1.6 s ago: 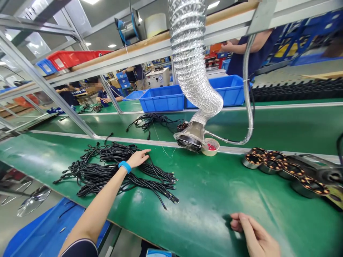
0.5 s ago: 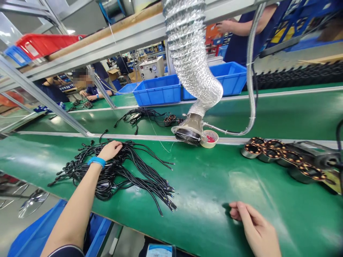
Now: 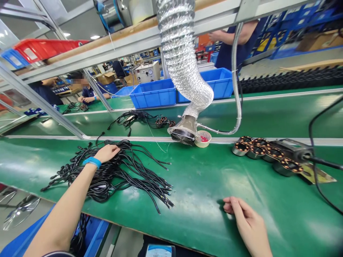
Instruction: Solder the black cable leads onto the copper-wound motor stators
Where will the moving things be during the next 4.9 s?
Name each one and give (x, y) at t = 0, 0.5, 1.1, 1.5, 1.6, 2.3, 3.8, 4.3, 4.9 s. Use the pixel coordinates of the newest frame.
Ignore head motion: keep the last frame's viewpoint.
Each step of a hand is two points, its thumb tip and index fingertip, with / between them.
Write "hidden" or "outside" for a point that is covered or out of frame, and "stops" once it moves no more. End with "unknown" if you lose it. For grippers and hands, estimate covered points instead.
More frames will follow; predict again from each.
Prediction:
soldering iron: (323, 162) (323, 162) (323, 162) (323, 162) (323, 162) (323, 162) (259, 180) (293, 187) (211, 186)
copper-wound motor stator: (287, 166) (287, 166) (287, 166) (287, 166) (287, 166) (287, 166) hidden hidden (206, 183)
left hand: (120, 149)/(119, 153) (122, 150)/(121, 156) (140, 158)/(149, 151) (157, 163)/(156, 156) (161, 166)/(159, 159) (171, 150)/(167, 149) (168, 162)/(168, 161) unknown
right hand: (230, 199)/(224, 202) (230, 198)/(224, 202) (230, 198)/(223, 202) (231, 199)/(223, 203) (231, 199)/(223, 204) outside (264, 173)/(256, 163) (303, 184)/(292, 170) (209, 192)/(205, 183)

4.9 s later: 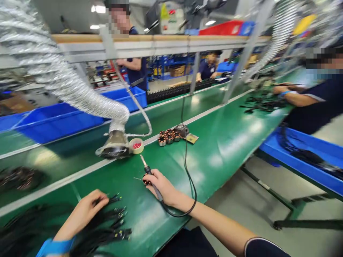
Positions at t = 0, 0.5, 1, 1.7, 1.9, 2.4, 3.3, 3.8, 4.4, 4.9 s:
soldering iron: (152, 180) (145, 181) (140, 182) (140, 184) (141, 184) (140, 184) (139, 180) (140, 182) (140, 181) (133, 182)
copper-wound motor stator: (147, 181) (138, 183) (133, 184) (133, 190) (132, 188) (132, 188) (130, 182) (131, 182) (131, 182) (125, 182)
black cable: hidden hidden hidden hidden hidden hidden hidden (65, 209) (101, 194) (87, 192)
thin solder wire: (85, 172) (85, 172) (91, 171) (89, 178) (89, 176) (79, 178) (64, 177) (52, 177) (82, 171) (85, 165)
left hand: (108, 202)/(106, 205) (131, 182)/(133, 189) (123, 179)/(125, 185) (127, 185)/(127, 191) (127, 181)/(129, 189) (106, 197)/(107, 196) (78, 204)/(86, 200) (58, 211)/(61, 211) (114, 189)/(112, 191) (102, 186)/(106, 185)
right hand: (149, 187)/(143, 182) (139, 189)/(135, 178) (133, 192)/(130, 179) (135, 196)/(130, 184) (134, 196)/(130, 184) (133, 194)/(130, 182) (131, 187)/(130, 177) (132, 189)/(129, 177) (133, 187)/(130, 176) (125, 189)/(121, 176)

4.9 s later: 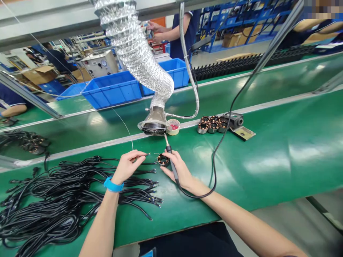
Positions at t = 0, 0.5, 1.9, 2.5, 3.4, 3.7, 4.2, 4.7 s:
soldering iron: (172, 163) (160, 158) (156, 159) (156, 158) (178, 160) (177, 160) (180, 155) (177, 157)
copper-wound motor stator: (163, 160) (157, 158) (152, 162) (156, 161) (161, 159) stops
black cable: (133, 158) (133, 163) (130, 160) (133, 162) (142, 156) stops
left hand: (144, 158)/(147, 157) (146, 159)/(146, 167) (142, 157)/(142, 159) (146, 161)/(147, 163) (152, 153)/(152, 156) stops
right hand: (163, 167)/(162, 154) (153, 158)/(151, 152) (146, 161)/(148, 154) (149, 158)/(146, 152) (170, 155)/(165, 155) (168, 154)/(163, 155) (175, 150)/(169, 151) (170, 153)/(165, 152)

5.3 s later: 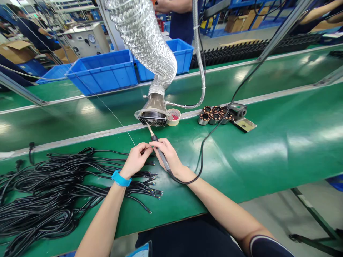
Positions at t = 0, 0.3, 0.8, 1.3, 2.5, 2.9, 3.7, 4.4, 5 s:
soldering iron: (160, 151) (160, 152) (166, 154) (168, 155) (181, 163) (178, 164) (180, 163) (164, 155) (153, 152)
right hand: (158, 150)/(149, 143) (157, 151)/(150, 144) (160, 155)/(156, 144) (161, 154)/(158, 147) (170, 155)/(164, 158) (168, 157)/(161, 159) (170, 155)/(164, 157) (157, 151)/(151, 147) (153, 152)/(141, 145)

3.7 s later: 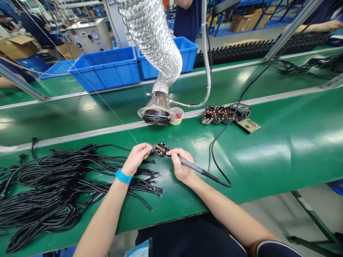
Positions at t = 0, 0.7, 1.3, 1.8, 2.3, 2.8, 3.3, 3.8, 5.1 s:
soldering iron: (184, 161) (168, 154) (157, 151) (160, 155) (165, 151) (176, 164) (177, 171) (184, 167) (186, 167)
copper-wound motor stator: (161, 149) (157, 150) (156, 149) (154, 149) (159, 149) stops
right hand: (173, 154)/(167, 155) (161, 149)/(155, 145) (156, 150)/(145, 143) (155, 153)/(148, 146) (160, 150)/(155, 142) (169, 158)/(165, 156) (167, 164)/(162, 164) (173, 160)/(168, 160) (176, 160)/(170, 159)

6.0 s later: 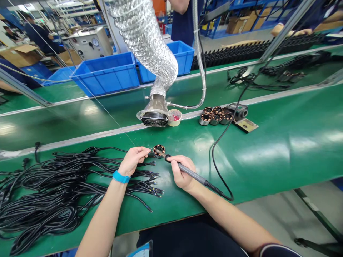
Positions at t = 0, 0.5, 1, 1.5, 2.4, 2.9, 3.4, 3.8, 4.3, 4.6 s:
soldering iron: (183, 168) (182, 168) (182, 168) (208, 156) (219, 120) (217, 135) (168, 156) stops
copper-wound motor stator: (159, 151) (159, 151) (159, 151) (157, 153) (135, 130) stops
copper-wound motor stator: (214, 119) (214, 119) (214, 119) (214, 119) (217, 117) (212, 135) (162, 154) (160, 153) (160, 155) (161, 155)
black cable: (143, 155) (143, 155) (143, 155) (141, 154) (117, 133) (123, 135) stops
thin solder wire: (126, 133) (127, 133) (127, 133) (127, 131) (77, 126) (115, 120) (123, 131) (124, 129) hidden hidden
left hand: (152, 150)/(150, 154) (151, 147)/(151, 154) (152, 147)/(151, 152) (150, 147)/(150, 151) (111, 131)/(118, 129) (146, 156)/(147, 156) (149, 145)/(151, 152) (150, 145)/(148, 150) (154, 149)/(153, 152) (155, 158)/(152, 160)
right hand: (173, 160)/(167, 160) (172, 161)/(167, 162) (172, 161)/(167, 162) (201, 146)/(198, 139) (218, 123)/(213, 112) (209, 135)/(210, 126) (164, 157)/(158, 149) (161, 159)/(158, 148) (158, 164)/(159, 149) (160, 162)/(160, 149)

